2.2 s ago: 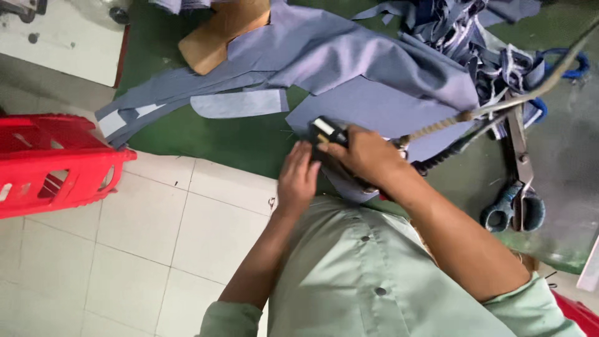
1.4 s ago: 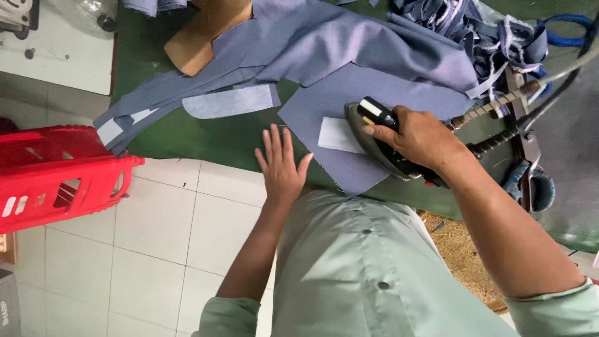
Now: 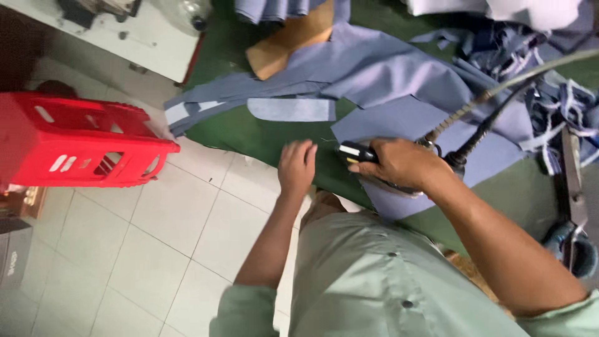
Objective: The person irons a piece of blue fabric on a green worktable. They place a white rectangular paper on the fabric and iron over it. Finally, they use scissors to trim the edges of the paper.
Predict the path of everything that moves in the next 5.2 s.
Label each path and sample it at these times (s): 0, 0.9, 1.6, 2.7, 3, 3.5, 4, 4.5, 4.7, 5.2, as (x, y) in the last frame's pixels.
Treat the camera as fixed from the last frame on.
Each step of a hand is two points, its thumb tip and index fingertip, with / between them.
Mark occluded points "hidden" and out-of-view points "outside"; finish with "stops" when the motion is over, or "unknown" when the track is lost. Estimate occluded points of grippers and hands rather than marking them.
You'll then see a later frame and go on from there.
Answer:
black steam iron: (398, 168) (423, 170) (459, 175) (440, 173) (419, 162) (394, 157) (449, 174) (466, 182) (465, 185) (459, 183)
pale blue curved fabric strip: (291, 110) (296, 111) (335, 112) (270, 110) stops
left hand: (317, 147)/(312, 144) (294, 100)/(294, 98) (327, 110)/(326, 103) (363, 166)/(354, 138) (322, 118)/(322, 101) (341, 160)/(332, 142) (389, 186)/(376, 150) (386, 184)/(374, 150) stops
right hand: (351, 167)/(375, 162) (400, 148)/(423, 156) (440, 148)/(464, 166) (417, 162)/(441, 162) (386, 154)/(411, 154) (359, 154)/(380, 153) (428, 150)/(443, 157) (449, 157)/(465, 165) (449, 159)/(466, 168) (436, 163)/(457, 170)

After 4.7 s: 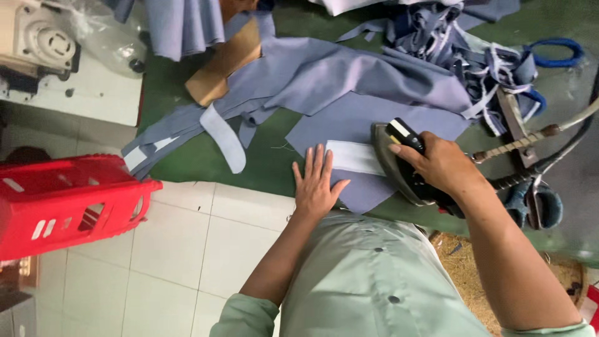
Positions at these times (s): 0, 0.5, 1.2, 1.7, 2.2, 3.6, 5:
black steam iron: (416, 168) (409, 168) (360, 145) (355, 126) (348, 156) outside outside
wooden block: (223, 64) (223, 64) (239, 45) (196, 85) (251, 151) (397, 174) (277, 120)
left hand: (348, 182)/(331, 152) (347, 181)/(330, 152) (233, 73)/(223, 44) (199, 105)/(199, 65) (255, 155)/(243, 135) (401, 189)/(419, 166) (358, 193)/(352, 168)
right hand: (394, 148)/(416, 151) (382, 155)/(407, 156) (332, 150)/(350, 143) (332, 137)/(344, 129) (327, 162)/(336, 160) outside (516, 219)/(545, 179)

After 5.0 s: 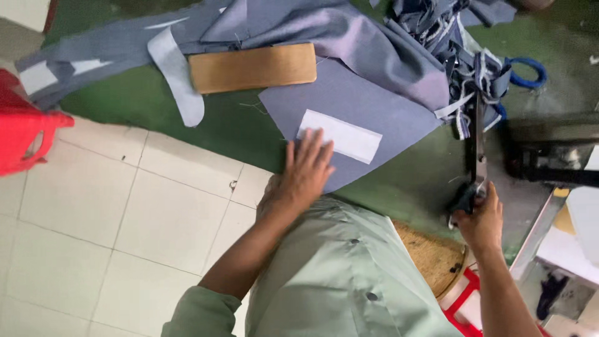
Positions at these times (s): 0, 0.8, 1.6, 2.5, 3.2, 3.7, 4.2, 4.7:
large shears with teal wrapped handles: (478, 168) (507, 199) (431, 191) (417, 179) (368, 160) (390, 215) (362, 243) (353, 212)
pile of blue fabric scraps: (454, 56) (458, 73) (450, 57) stops
left hand: (333, 169)/(332, 142) (355, 185)/(354, 181) (357, 186)/(352, 179) (348, 183)/(353, 182) (351, 183)/(351, 181) (211, 52)/(201, 35) (345, 181)/(361, 147) (349, 187)/(360, 147)
right hand: (459, 214)/(490, 183) (516, 229)/(528, 242) (464, 221)/(447, 205) (447, 207)/(430, 198) (403, 186)/(394, 175) (416, 251)/(403, 225) (345, 279)/(342, 261) (325, 246)/(329, 243)

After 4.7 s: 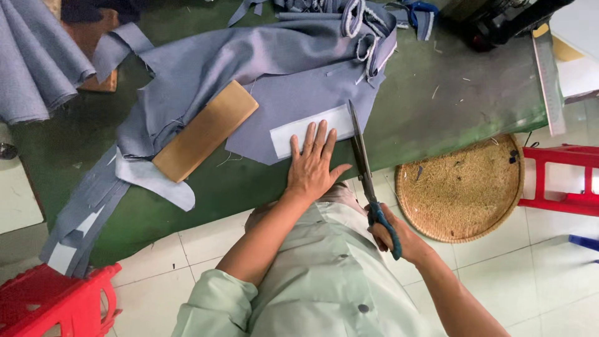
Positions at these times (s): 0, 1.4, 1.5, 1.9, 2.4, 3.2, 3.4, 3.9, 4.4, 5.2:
wooden block: (205, 130) (205, 130) (205, 130) (183, 131) stops
large shears with teal wrapped handles: (369, 185) (413, 104) (410, 102) (416, 103) (410, 105) (379, 103) (374, 101) (349, 105) (319, 107) (311, 36)
large crumpled blue cloth: (239, 61) (239, 61) (239, 61) (239, 61) (239, 61) (239, 61) (239, 61) (239, 61) (239, 61) (264, 10)
pile of blue fabric scraps: (360, 28) (360, 28) (360, 28) (360, 28) (360, 28) (360, 28) (360, 28) (360, 28) (360, 28) outside
left hand: (351, 167)/(334, 130) (332, 144)/(327, 149) (293, 149)/(290, 129) (219, 121)/(179, 91) (336, 139)/(281, 138) (337, 139)/(281, 137) (336, 139)/(281, 137) (337, 139)/(281, 137) (335, 140)/(283, 136) (357, 121)/(317, 108)
right hand: (367, 229)/(369, 224) (457, 113)/(430, 104) (456, 112)/(430, 104) (458, 113)/(436, 105) (453, 113)/(437, 104) (415, 112)/(396, 101) (414, 107)/(402, 110) (390, 112)/(381, 114) (365, 113)/(347, 104) (379, 47)/(356, 34)

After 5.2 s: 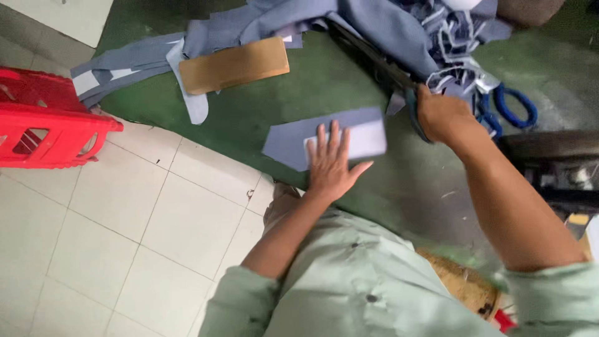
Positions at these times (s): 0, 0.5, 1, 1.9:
large shears with teal wrapped handles: (388, 73) (352, 257) (335, 222) (328, 187)
large crumpled blue cloth: (360, 23) (343, 29) stops
pile of blue fabric scraps: (449, 47) (418, 72) stops
left hand: (369, 165)/(347, 130) (282, 150)/(282, 140) (302, 170)/(301, 172) (305, 169)/(305, 166)
right hand: (433, 124)/(425, 100) (346, 301)/(348, 284) (332, 262)/(333, 246) (329, 226)/(333, 215)

